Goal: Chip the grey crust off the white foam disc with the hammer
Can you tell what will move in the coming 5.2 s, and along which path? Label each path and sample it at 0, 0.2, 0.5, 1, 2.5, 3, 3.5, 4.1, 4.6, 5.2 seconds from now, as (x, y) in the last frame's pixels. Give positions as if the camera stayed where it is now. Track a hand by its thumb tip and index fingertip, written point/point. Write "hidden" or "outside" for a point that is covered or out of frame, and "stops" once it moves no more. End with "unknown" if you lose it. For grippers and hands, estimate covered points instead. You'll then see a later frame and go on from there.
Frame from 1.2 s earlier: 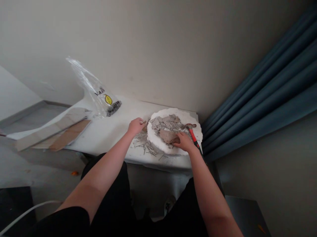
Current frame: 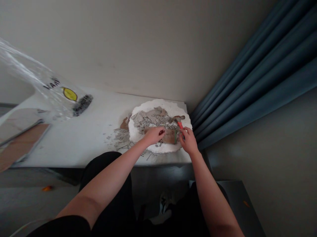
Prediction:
red and black claw hammer: (184, 136) (184, 136) (184, 136) (185, 137) (183, 146) hidden hidden (180, 150) stops
left hand: (165, 133)/(164, 135) (165, 133)/(163, 134) (166, 132)/(164, 134) (166, 132)/(165, 134) (166, 133)/(165, 134) (166, 134)/(165, 135) (166, 134)/(164, 135) (166, 135)/(164, 136) (162, 134)/(164, 132) (145, 125)/(148, 119)
right hand: (180, 135)/(178, 130) (182, 135)/(180, 129) (183, 135)/(181, 130) (183, 135)/(183, 131) (183, 153)/(181, 139) unknown

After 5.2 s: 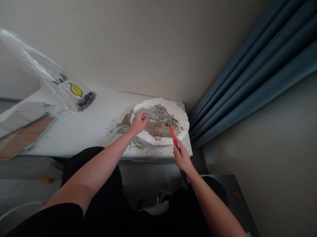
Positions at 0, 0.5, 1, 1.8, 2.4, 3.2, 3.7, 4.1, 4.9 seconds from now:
left hand: (146, 119)/(148, 115) (126, 139)/(125, 138) (130, 141)/(129, 138) (166, 127)/(166, 128) (166, 127)/(166, 127) (167, 127)/(167, 128) (166, 128)/(166, 122) stops
right hand: (173, 148)/(174, 138) (174, 147)/(175, 136) (175, 145)/(176, 136) (178, 143)/(179, 134) stops

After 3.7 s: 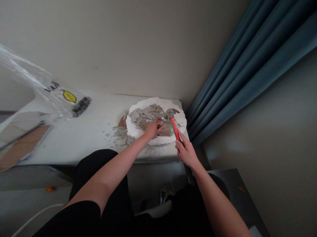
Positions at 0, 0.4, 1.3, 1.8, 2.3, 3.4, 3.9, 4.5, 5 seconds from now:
left hand: (163, 127)/(162, 121) (163, 128)/(161, 121) (162, 128)/(161, 121) (162, 128)/(161, 121) (157, 126)/(158, 117) (124, 144)/(125, 143) (144, 127)/(144, 127) (164, 126)/(165, 127) (164, 126)/(164, 127)

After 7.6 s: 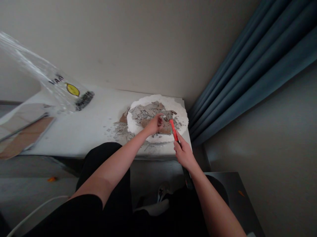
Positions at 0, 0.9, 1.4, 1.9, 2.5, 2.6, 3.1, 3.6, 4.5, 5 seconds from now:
left hand: (162, 127)/(163, 116) (118, 127)/(118, 127) (121, 132)/(121, 132) (135, 116)/(135, 113) (165, 124)/(165, 123) (166, 124)/(166, 124) (166, 125)/(167, 125) (166, 125)/(167, 125) (166, 127)/(165, 119) (164, 127)/(165, 118)

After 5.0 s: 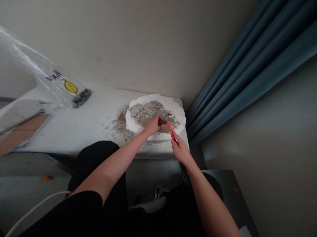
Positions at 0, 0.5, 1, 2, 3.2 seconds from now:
left hand: (163, 126)/(163, 117) (148, 120)/(149, 118) (125, 129)/(124, 129) (123, 138)/(125, 137) (164, 123)/(164, 123)

